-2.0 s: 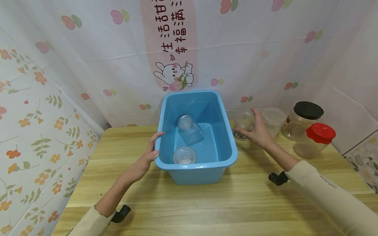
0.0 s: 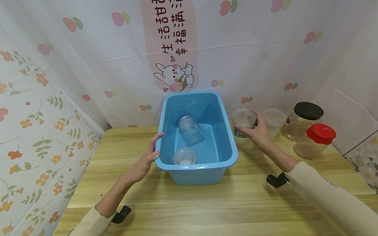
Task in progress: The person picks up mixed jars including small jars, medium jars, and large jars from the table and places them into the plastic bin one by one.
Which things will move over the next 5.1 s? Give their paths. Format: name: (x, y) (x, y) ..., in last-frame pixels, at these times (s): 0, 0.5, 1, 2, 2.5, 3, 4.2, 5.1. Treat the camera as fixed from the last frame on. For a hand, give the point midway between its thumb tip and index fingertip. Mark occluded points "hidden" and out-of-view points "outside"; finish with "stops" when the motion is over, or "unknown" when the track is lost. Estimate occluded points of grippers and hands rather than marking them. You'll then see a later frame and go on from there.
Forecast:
clear plastic jar with teal label: (243, 123) (245, 115) (243, 108) (219, 104) (207, 112) (197, 122) (207, 149) (207, 149)
right hand: (245, 117) (247, 109) (244, 104) (217, 102) (203, 116) (192, 123) (198, 130) (235, 112)

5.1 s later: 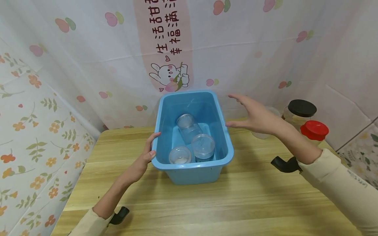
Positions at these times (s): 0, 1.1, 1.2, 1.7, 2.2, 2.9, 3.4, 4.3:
right hand: (230, 111) (266, 100) (269, 99) (276, 99) (276, 103) (274, 108) (273, 111) (273, 114)

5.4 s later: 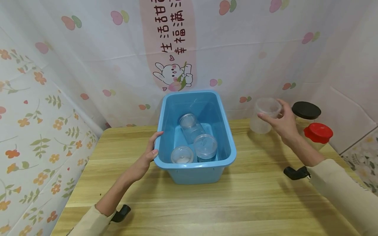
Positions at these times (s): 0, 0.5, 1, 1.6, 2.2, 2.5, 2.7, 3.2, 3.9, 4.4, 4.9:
frosted plastic jar with translucent lid: (265, 115) (264, 110) (260, 107) (252, 106) (248, 103) (244, 100) (240, 100) (225, 96) (201, 111) (197, 116) (186, 129)
right hand: (272, 106) (272, 100) (265, 98) (257, 95) (252, 91) (247, 90) (242, 89) (224, 88) (196, 113) (191, 118) (195, 117)

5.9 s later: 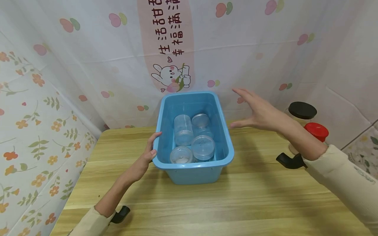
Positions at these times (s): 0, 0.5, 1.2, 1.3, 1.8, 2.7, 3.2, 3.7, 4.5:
right hand: (235, 108) (251, 107) (262, 111) (263, 111) (278, 111) (314, 112) (324, 116) (323, 124) (315, 132)

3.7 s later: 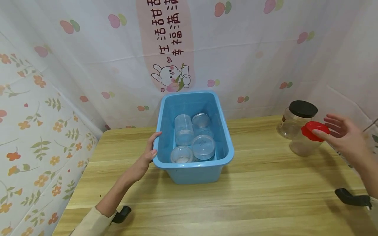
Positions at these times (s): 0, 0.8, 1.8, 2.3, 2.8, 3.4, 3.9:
clear jar with red lid: (308, 139) (306, 138) (305, 137) (302, 137) (301, 133) (299, 127) (296, 123)
right hand: (324, 122) (316, 131) (316, 129) (313, 128) (313, 123) (310, 118) (305, 114)

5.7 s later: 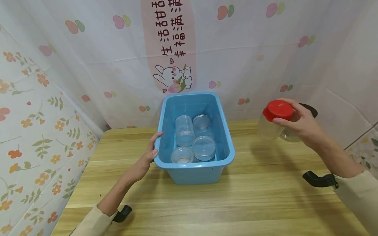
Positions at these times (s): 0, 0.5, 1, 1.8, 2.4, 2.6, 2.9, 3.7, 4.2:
clear jar with red lid: (274, 120) (265, 116) (259, 110) (245, 103) (218, 106) (208, 115) (202, 120) (185, 134) (185, 134)
right hand: (278, 111) (270, 107) (265, 100) (246, 93) (211, 108) (202, 117) (197, 124) (194, 134) (204, 131)

